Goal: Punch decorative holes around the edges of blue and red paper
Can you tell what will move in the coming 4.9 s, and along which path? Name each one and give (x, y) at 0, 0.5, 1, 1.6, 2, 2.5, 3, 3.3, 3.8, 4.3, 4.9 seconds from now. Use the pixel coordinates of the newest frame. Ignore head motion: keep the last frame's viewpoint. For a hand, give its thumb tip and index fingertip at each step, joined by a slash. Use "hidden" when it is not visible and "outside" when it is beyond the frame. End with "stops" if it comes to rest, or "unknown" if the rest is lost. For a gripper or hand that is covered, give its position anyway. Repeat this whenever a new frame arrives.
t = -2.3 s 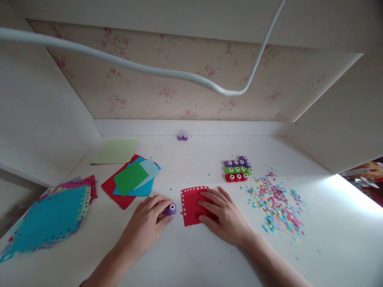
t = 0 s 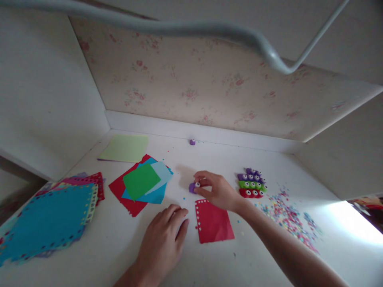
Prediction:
red paper square with punched edges: (214, 222) (215, 221) (225, 215) (221, 217) (218, 218) (213, 220) stops
small purple craft punch: (194, 187) (195, 215) (199, 219) (203, 224) (204, 228) (204, 228) (203, 230) (203, 230) (204, 227) (204, 234) (182, 224)
left hand: (183, 220)/(190, 215) (192, 221)/(195, 210) (196, 223)/(199, 213) (200, 228)/(202, 218) (200, 232)/(203, 222) (199, 232)/(203, 223) (198, 232)/(201, 225) (197, 233)/(202, 227) (204, 228)/(205, 221) (200, 228)/(200, 234) (181, 226)/(186, 215)
right hand: (196, 188)/(192, 178) (222, 217)/(218, 201) (232, 207)/(231, 196) (227, 209)/(228, 196) (224, 212)/(227, 197) (221, 230)/(212, 216) (219, 232)/(212, 215) (219, 233)/(212, 216) (219, 232)/(212, 216) (219, 232)/(213, 217) (218, 234)/(213, 218)

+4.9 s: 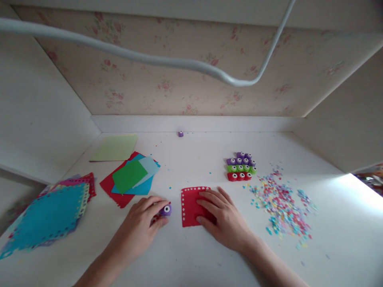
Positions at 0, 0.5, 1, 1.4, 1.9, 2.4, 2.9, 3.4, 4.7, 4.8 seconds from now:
red paper square with punched edges: (196, 206) (196, 206) (196, 206) (196, 206) (196, 206) (196, 206) (196, 206) (206, 201) (198, 201) (196, 203)
small purple craft punch: (165, 210) (186, 213) (235, 151) (234, 155) stops
small purple craft punch: (181, 133) (181, 133) (181, 133) (181, 133) (182, 134) (175, 158) (172, 202) (174, 206) (181, 216) (182, 217)
left hand: (164, 213)/(169, 203) (179, 218)/(180, 199) (173, 221)/(181, 212) (167, 219)/(179, 214) (161, 215)/(171, 214) (159, 206)/(166, 202) (166, 206)/(171, 195) (172, 210)/(173, 200) (180, 219)/(182, 205) (179, 218)/(182, 206)
right hand: (200, 217)/(196, 203) (187, 221)/(180, 211) (234, 148)/(235, 148) (233, 151)/(236, 151) (177, 137)/(180, 131) (171, 158)/(172, 150) (191, 197)/(187, 179) (209, 194)/(212, 184) (206, 207)/(204, 184) (203, 212)/(196, 197)

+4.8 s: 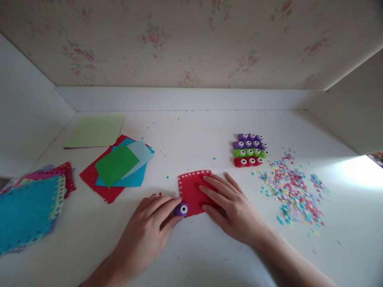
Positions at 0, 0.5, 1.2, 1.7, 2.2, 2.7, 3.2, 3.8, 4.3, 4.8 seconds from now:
small purple craft punch: (182, 210) (182, 207) (182, 205) (182, 206) (183, 206) (183, 205) (183, 204) (186, 216) (156, 229) (174, 247)
left hand: (179, 215)/(182, 201) (178, 214)/(182, 205) (178, 212)/(182, 206) (177, 213)/(181, 207) (177, 212)/(182, 206) (180, 213)/(183, 205) (182, 215)/(182, 200) (183, 210)/(182, 219) (158, 212)/(163, 213) (167, 231)/(172, 209)
right hand: (208, 205)/(199, 188) (207, 204)/(200, 191) (207, 205)/(198, 192) (207, 205)/(199, 192) (207, 206)/(199, 192) (206, 205)/(198, 192) (205, 207)/(199, 193) (204, 209)/(199, 195) (205, 212)/(199, 198) (208, 226)/(199, 204)

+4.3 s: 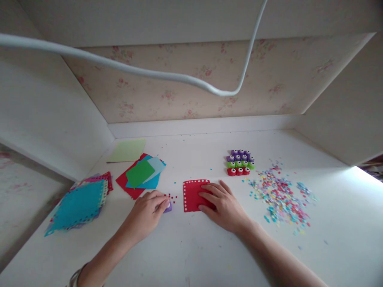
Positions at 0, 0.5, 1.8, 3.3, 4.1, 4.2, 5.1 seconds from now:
small purple craft punch: (167, 206) (179, 211) (228, 151) stops
left hand: (168, 201)/(172, 204) (174, 212)/(178, 196) (174, 208)/(182, 209) (160, 187)/(158, 200) (162, 187)/(159, 200) (162, 187)/(160, 200) (165, 190)/(161, 203)
right hand: (201, 205)/(198, 195) (201, 207)/(195, 194) (227, 149)/(229, 148) (228, 183)/(237, 199) (227, 183)/(236, 199) (227, 183)/(235, 198) (223, 184)/(232, 201)

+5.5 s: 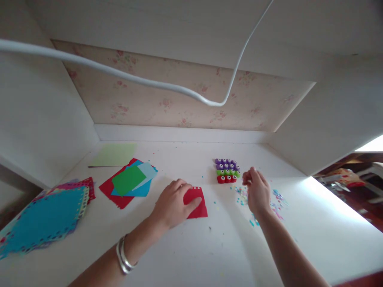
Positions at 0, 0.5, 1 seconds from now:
small purple craft punch: (229, 162) (227, 159) (204, 149)
small purple craft punch: (224, 161) (223, 159) (200, 149)
small purple craft punch: (218, 161) (217, 160) (197, 150)
cluster of red, green and purple punches: (227, 173) (225, 173) (203, 160)
left hand: (198, 198)/(194, 190) (227, 187)/(213, 164) (205, 168)/(197, 151)
right hand: (250, 169)/(245, 178) (237, 156)/(232, 157) (212, 144)/(209, 146)

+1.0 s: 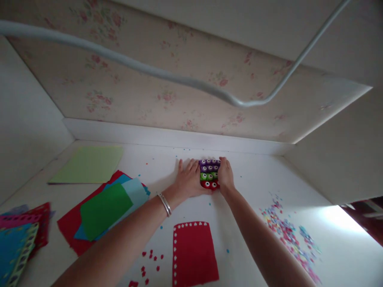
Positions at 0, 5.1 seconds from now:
small purple craft punch: (214, 163) (199, 160)
small purple craft punch: (208, 163) (193, 160)
small purple craft punch: (203, 163) (187, 160)
cluster of red, green and purple punches: (209, 176) (195, 170)
stack of punched sheets, blue on top: (14, 249) outside
left hand: (214, 192)/(203, 163) outside

